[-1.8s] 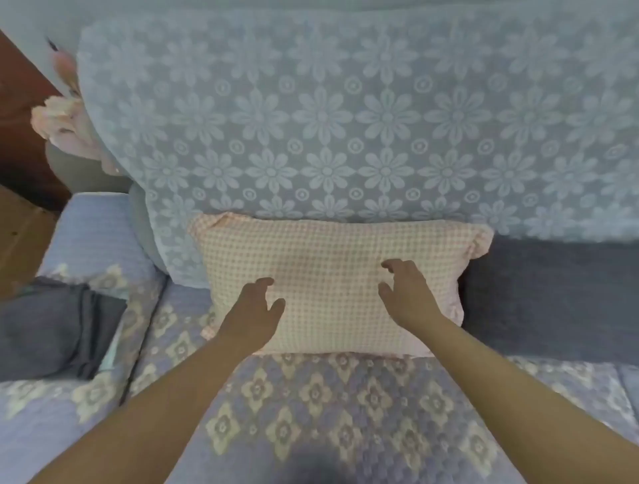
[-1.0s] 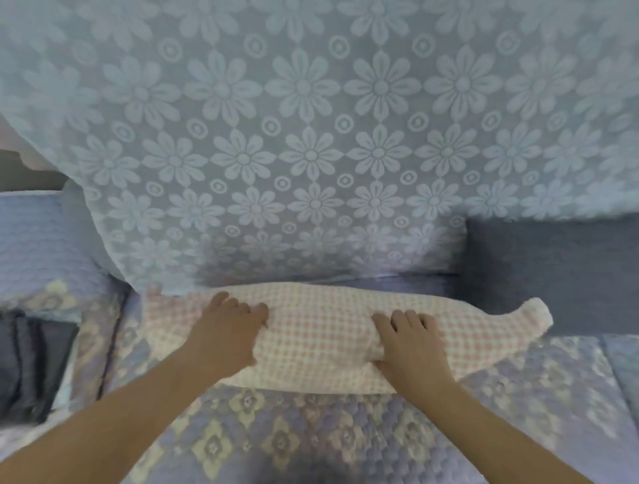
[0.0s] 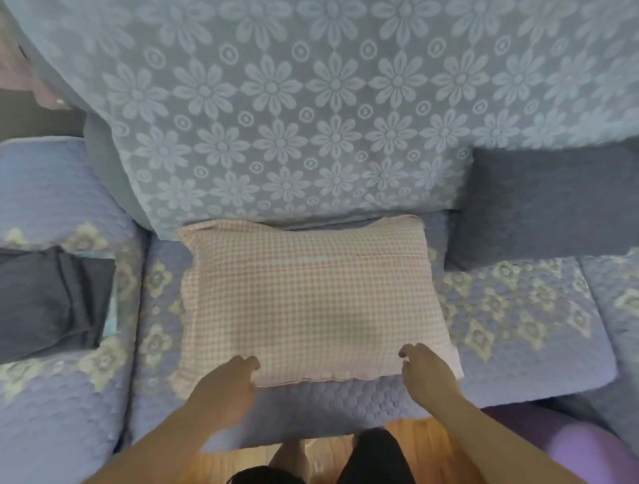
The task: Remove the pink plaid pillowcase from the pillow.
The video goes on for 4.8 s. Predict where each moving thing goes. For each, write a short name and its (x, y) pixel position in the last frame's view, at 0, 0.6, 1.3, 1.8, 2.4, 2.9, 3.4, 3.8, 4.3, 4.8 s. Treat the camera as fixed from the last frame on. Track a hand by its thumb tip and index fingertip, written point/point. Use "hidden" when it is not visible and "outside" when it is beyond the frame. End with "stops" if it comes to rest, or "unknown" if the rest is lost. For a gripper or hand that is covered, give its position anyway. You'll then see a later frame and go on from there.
pink plaid pillowcase: (315, 304) (328, 300) (330, 305) (326, 301) (327, 304) (341, 301) (307, 296) (312, 293) (292, 297) (316, 425)
left hand: (255, 373)/(263, 359) (313, 291)/(317, 268) (312, 307)/(322, 282) (313, 307)/(321, 281) (314, 306)/(318, 285) (228, 292)/(219, 279) (195, 299)/(201, 301) (210, 283)/(211, 291) (196, 293)/(208, 285) (288, 329)/(302, 335)
right hand: (408, 358)/(400, 351) (420, 285)/(411, 279) (428, 273)/(424, 268) (431, 281)/(430, 278) (424, 276)/(427, 272) (301, 282)/(294, 266) (232, 304)/(221, 296) (244, 315)/(228, 306) (230, 310)/(218, 296) (300, 313)/(274, 304)

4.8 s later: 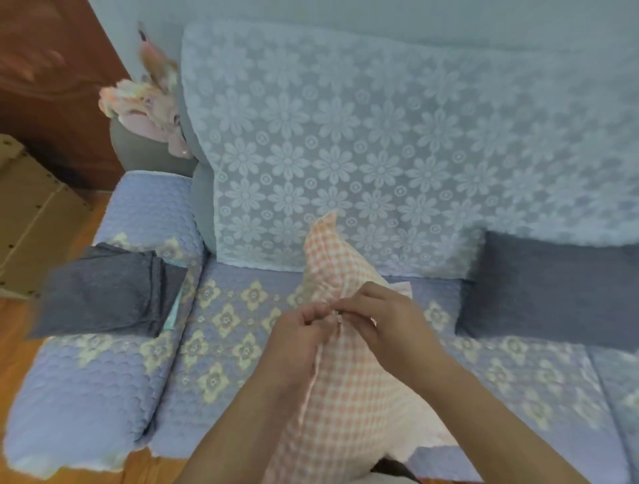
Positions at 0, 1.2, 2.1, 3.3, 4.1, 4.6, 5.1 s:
pink plaid pillowcase: (349, 379) (382, 397) (331, 386) (387, 395) (357, 409) (327, 424) (354, 444)
white pillow: hidden hidden hidden hidden (244, 368) (312, 369) (321, 387)
left hand: (339, 319)/(346, 325) (336, 319)/(338, 349) (332, 367)/(344, 371) (395, 328)/(380, 303) (370, 358)/(362, 365) (289, 322)/(300, 295) (341, 362)/(342, 322)
right hand: (347, 312)/(332, 302) (401, 324)/(411, 325) (376, 359)/(388, 357) (426, 351)/(449, 363) (375, 340)/(397, 293) (340, 325)/(319, 304) (354, 325)/(350, 340)

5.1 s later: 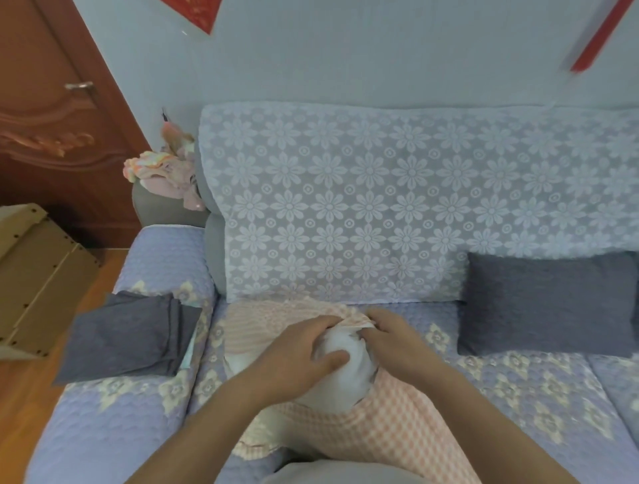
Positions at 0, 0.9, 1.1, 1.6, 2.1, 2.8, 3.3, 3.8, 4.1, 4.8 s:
pink plaid pillowcase: (369, 424) (403, 422) (289, 322) (289, 329) (260, 333) (323, 374) (269, 374) (229, 393) (276, 394) (295, 348)
white pillow: (337, 379) (333, 380) (324, 377) (359, 389) (370, 403) (387, 423) (415, 435) (373, 421) (408, 434) (404, 416)
left hand: (352, 353)/(349, 324) (344, 377)/(329, 383) (423, 429)/(400, 414) (380, 374)/(367, 371) (335, 345)/(344, 325) (312, 359)/(316, 352) (330, 369)/(327, 365) (216, 354)/(202, 353) (280, 376)/(290, 391) (281, 359)/(272, 373)
right hand: (359, 327)/(357, 339) (341, 340)/(352, 301) (396, 328)/(391, 336) (384, 400)/(379, 360) (431, 413)/(436, 404) (417, 398)/(402, 390) (347, 438)/(345, 410) (421, 445)/(402, 421) (353, 419)/(346, 373) (376, 344)/(370, 347)

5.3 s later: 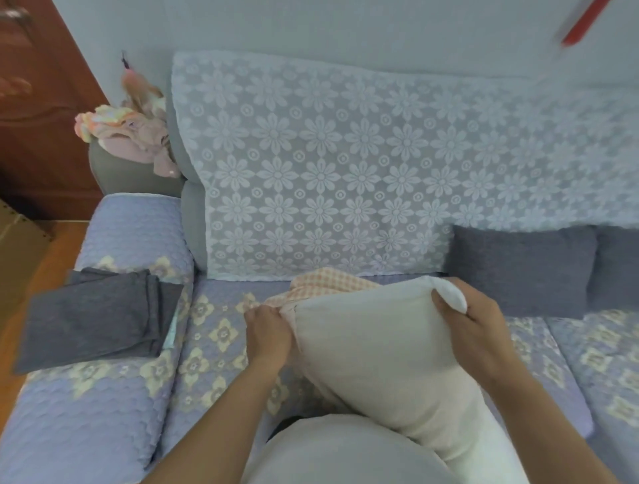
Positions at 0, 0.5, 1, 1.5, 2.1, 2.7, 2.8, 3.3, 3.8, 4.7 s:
pink plaid pillowcase: (305, 287) (376, 336) (336, 339) (312, 309) (295, 308) (212, 335) (214, 337) (259, 325) (230, 327) (157, 104)
white pillow: (404, 369) (479, 360) (466, 336) (427, 278) (384, 275) (379, 273) (379, 273) (370, 267) (387, 276) (309, 317)
left hand: (271, 312)/(278, 319) (368, 312)/(357, 329) (304, 308)/(317, 313) (305, 276)/(303, 278) (273, 267)/(275, 259) (113, 261)/(113, 243) (156, 286)/(162, 284) (261, 331)/(255, 331) (169, 292)/(159, 296) outside
right hand: (436, 292)/(420, 295) (422, 291)/(423, 269) (486, 254)/(494, 279) (447, 201)/(449, 229) (452, 250)/(454, 236) (348, 278)/(340, 256) (344, 286)/(335, 266) (349, 256)/(336, 225) (365, 246)/(377, 247) (287, 46)/outside

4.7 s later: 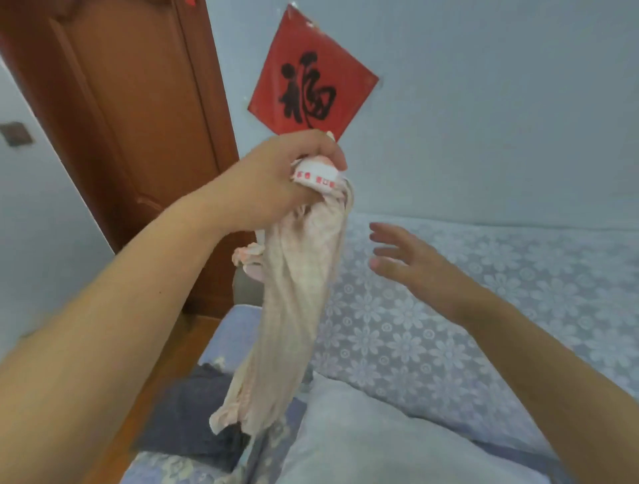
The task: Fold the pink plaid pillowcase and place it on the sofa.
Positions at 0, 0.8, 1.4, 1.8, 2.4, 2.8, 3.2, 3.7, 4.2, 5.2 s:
pink plaid pillowcase: (290, 299) (513, 452) outside outside outside outside outside outside outside outside
left hand: (327, 194)/(347, 162) (448, 331)/(474, 329) (618, 370)/outside (593, 275)/(582, 250) (572, 253)/(584, 256) (543, 298)/(544, 290) outside outside outside outside
right hand: (369, 255)/(368, 223) (547, 362)/(537, 297) outside outside outside outside outside outside unknown

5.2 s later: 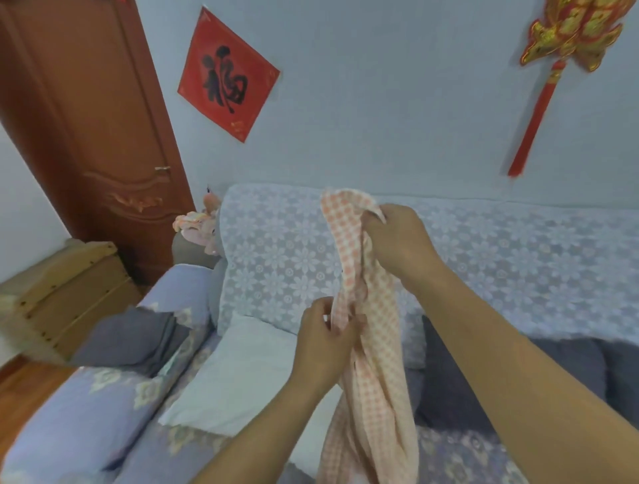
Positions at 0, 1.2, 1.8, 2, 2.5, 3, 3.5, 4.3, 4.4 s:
pink plaid pillowcase: (371, 344) (329, 378) (381, 343) (406, 318) (418, 273) (317, 311) (318, 325) (355, 325) (355, 325)
left hand: (362, 315)/(351, 306) (312, 295)/(326, 282) (338, 280)/(331, 266) (415, 248)/(419, 241) (344, 193)/(327, 217) (354, 185)/(349, 205) (339, 204)/(324, 231) (360, 217)/(360, 224) (362, 215)/(363, 218)
right hand: (370, 213)/(374, 235) (339, 367)/(339, 356) (428, 144)/(411, 157) (443, 86)/(436, 114) (582, 99)/(554, 102) (338, 248)/(348, 222) (366, 228)/(362, 252) (383, 246)/(361, 234) (377, 242)/(365, 233)

